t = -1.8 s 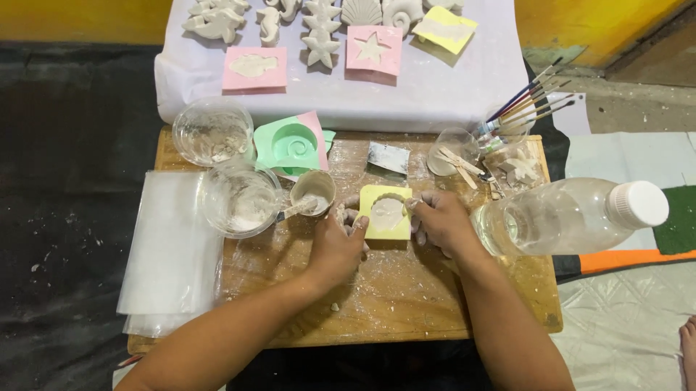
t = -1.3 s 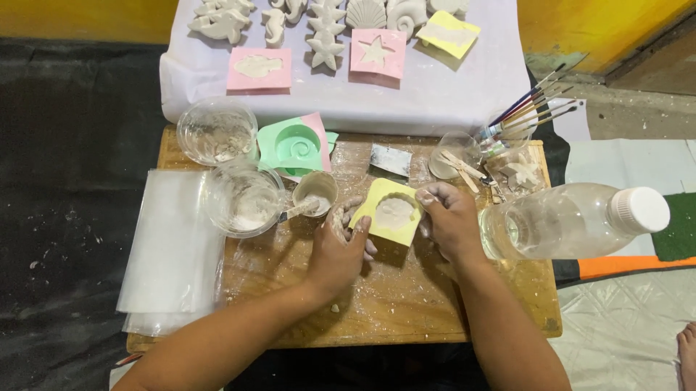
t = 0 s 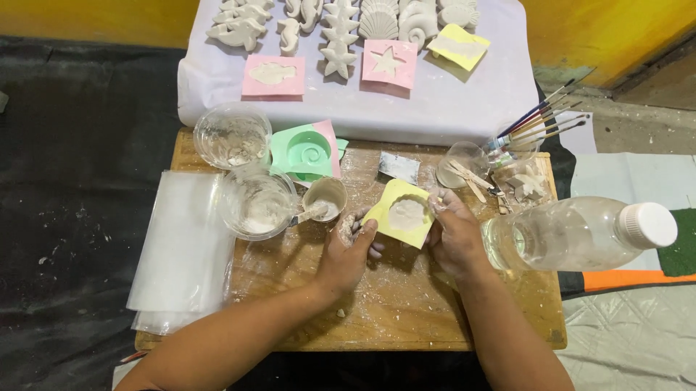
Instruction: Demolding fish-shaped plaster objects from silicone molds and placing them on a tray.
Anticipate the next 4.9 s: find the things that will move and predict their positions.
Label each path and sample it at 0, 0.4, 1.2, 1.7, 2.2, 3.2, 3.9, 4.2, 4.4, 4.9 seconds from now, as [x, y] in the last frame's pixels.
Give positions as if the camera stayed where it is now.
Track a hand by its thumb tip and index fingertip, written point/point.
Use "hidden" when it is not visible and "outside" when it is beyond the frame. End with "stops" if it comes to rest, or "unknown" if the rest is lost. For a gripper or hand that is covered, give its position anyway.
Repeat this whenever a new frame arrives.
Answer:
yellow silicone mold with round shell cavity: [403, 214] [412, 187] [446, 84] [441, 83] [439, 85] [446, 87] stops
pink silicone fish mold: [273, 76] [273, 76] [273, 76] [273, 76] [273, 76] [273, 76] [335, 87] [410, 198] [399, 215] [392, 215]
white plaster fish: [272, 73] [272, 73] [272, 73] [272, 73] [272, 73] [272, 73] [333, 85] [407, 197] [397, 213] [390, 214]
left hand: [372, 225]/[370, 218] [369, 236]/[380, 237] [378, 247]/[376, 257] [377, 245]/[375, 259] [377, 239]/[381, 245] [377, 250]/[378, 248] [375, 237]/[375, 225] [365, 234]/[380, 241] [365, 230]/[379, 225] [359, 233]/[367, 236]
right hand: [432, 198]/[422, 198] [450, 191]/[442, 180] [476, 78]/[478, 89] [473, 75]/[476, 87] [468, 77]/[480, 85] [300, 105]/[310, 107] [356, 93]/[358, 88] [443, 191]/[441, 193] [426, 203]/[421, 199] [408, 202]/[403, 203]

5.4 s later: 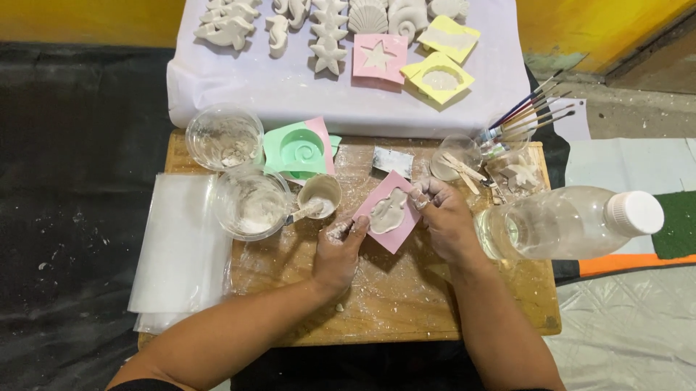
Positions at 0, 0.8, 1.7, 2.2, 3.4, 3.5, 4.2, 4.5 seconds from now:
pink silicone fish mold: [389, 212] [388, 215] [389, 218] [387, 246] [387, 210] [387, 210] [390, 224] [392, 224]
white plaster fish: [388, 212] [385, 215] [387, 218] [382, 244] [390, 209] [389, 209] [393, 221] [394, 222]
left hand: [365, 228]/[367, 236] [351, 230]/[353, 229] [362, 226]/[363, 230] [355, 233]/[366, 232] [377, 233]/[374, 224] [379, 229]/[376, 218] [379, 234]/[382, 229] [374, 234]/[375, 231]
right hand: [407, 191]/[411, 198] [395, 212]/[401, 219] [405, 209]/[410, 215] [402, 205]/[400, 198] [408, 191]/[409, 202] [410, 192]/[411, 205] [404, 196]/[401, 201] [404, 196]/[406, 206]

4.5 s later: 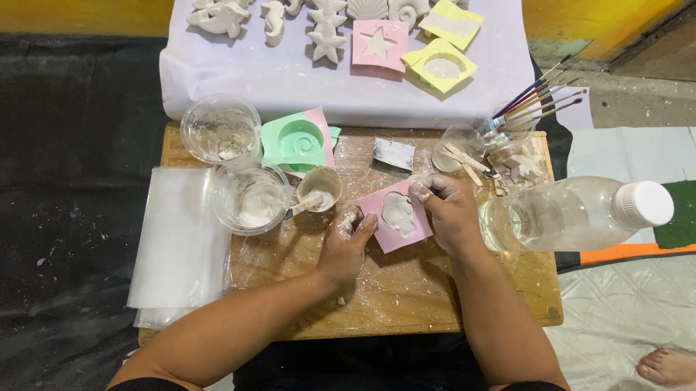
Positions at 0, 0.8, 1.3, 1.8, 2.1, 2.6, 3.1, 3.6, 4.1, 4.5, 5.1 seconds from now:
pink silicone fish mold: [396, 215] [391, 227] [391, 230] [390, 230] [385, 221] [387, 202] [389, 200] [388, 199] [387, 198] [386, 201] [392, 224]
white plaster fish: [398, 213] [392, 224] [393, 227] [391, 226] [385, 218] [389, 200] [391, 199] [391, 199] [391, 198] [388, 199] [393, 221]
left hand: [376, 225]/[377, 222] [383, 223]/[386, 222] [376, 226]/[379, 222] [372, 221]/[376, 215] [368, 217]/[373, 211] [384, 225]/[382, 222] [366, 225]/[367, 220] [360, 225]/[361, 216] [374, 218]/[375, 209] [380, 220]/[382, 210] [368, 221]/[374, 214]
right hand: [408, 186]/[409, 197] [395, 194]/[396, 196] [394, 196]/[400, 207] [397, 193]/[402, 203] [399, 229]/[406, 235] [405, 204]/[412, 214] [409, 201]/[416, 216] [409, 198]/[418, 210] [409, 187]/[417, 200] [402, 195]/[414, 207] [397, 205]/[401, 198]

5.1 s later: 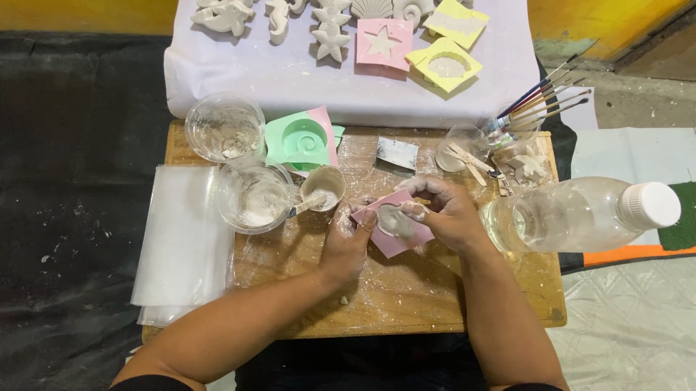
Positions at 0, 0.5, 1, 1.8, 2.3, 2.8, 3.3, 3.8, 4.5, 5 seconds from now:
left hand: [371, 221]/[377, 214] [362, 220]/[359, 230] [377, 214]/[374, 229] [370, 215]/[375, 214] [358, 222]/[362, 213] [373, 214]/[376, 205] [372, 212]/[371, 205] stops
right hand: [400, 205]/[405, 198] [410, 194]/[406, 198] [415, 188]/[416, 199] [415, 193]/[417, 201] [416, 191]/[415, 197] [421, 193]/[415, 198] [420, 192]/[412, 196] [418, 191]/[408, 190] [421, 175]/[411, 183] [393, 232]/[401, 190]

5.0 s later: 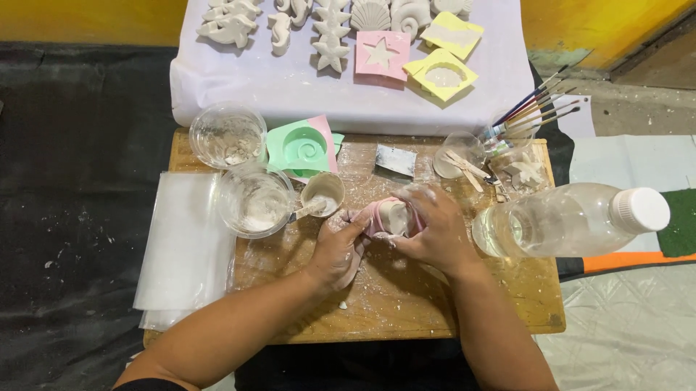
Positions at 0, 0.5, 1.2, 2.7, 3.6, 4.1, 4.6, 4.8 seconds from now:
pink silicone fish mold: [386, 220] [378, 217] [379, 214] [370, 200] [367, 204] [368, 207] [378, 220] [389, 226]
white plaster fish: [396, 217] [396, 213] [408, 206] [412, 210] [417, 204] [418, 209] [437, 203] [431, 195]
left hand: [372, 216]/[368, 211] [367, 215]/[365, 209] [367, 209]/[370, 202] [373, 226]/[366, 227] [362, 222]/[366, 215] [369, 220]/[379, 211] [374, 229]/[380, 230] [392, 240]/[391, 236]
right hand: [391, 238]/[399, 197] [390, 237]/[401, 196] [396, 229]/[404, 188] [392, 247]/[404, 201] [392, 233]/[402, 200] [399, 241]/[401, 200] [414, 232]/[431, 181] [408, 221]/[431, 174]

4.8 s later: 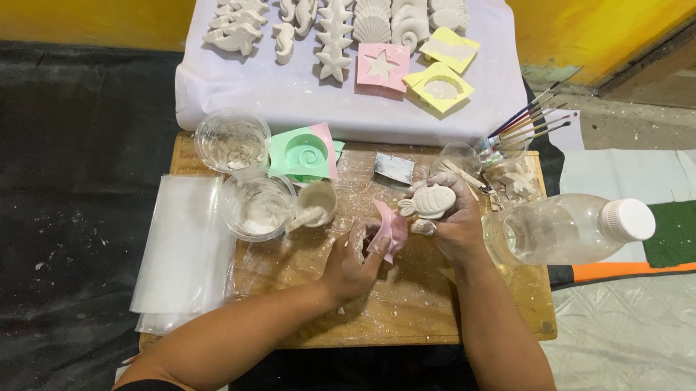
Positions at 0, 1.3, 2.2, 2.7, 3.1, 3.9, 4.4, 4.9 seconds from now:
pink silicone fish mold: [389, 230] [389, 234] [392, 234] [393, 234] [391, 233] [385, 249] stops
white plaster fish: [430, 201] [403, 147] [403, 129] [424, 64] [458, 16] [553, 66] outside outside
left hand: [391, 243]/[390, 240] [380, 249]/[374, 239] [385, 245]/[379, 232] [390, 247]/[381, 233] [385, 245]/[381, 229] [443, 195]/[407, 219] [452, 61]/[445, 49] [479, 51]/[474, 68]
right hand: [408, 226]/[430, 180] [401, 152]/[406, 130] [383, 148]/[403, 114] [403, 85]/[436, 44] [432, 29]/[456, 10] [509, 122]/[544, 45] [564, 41]/outside [552, 28]/outside

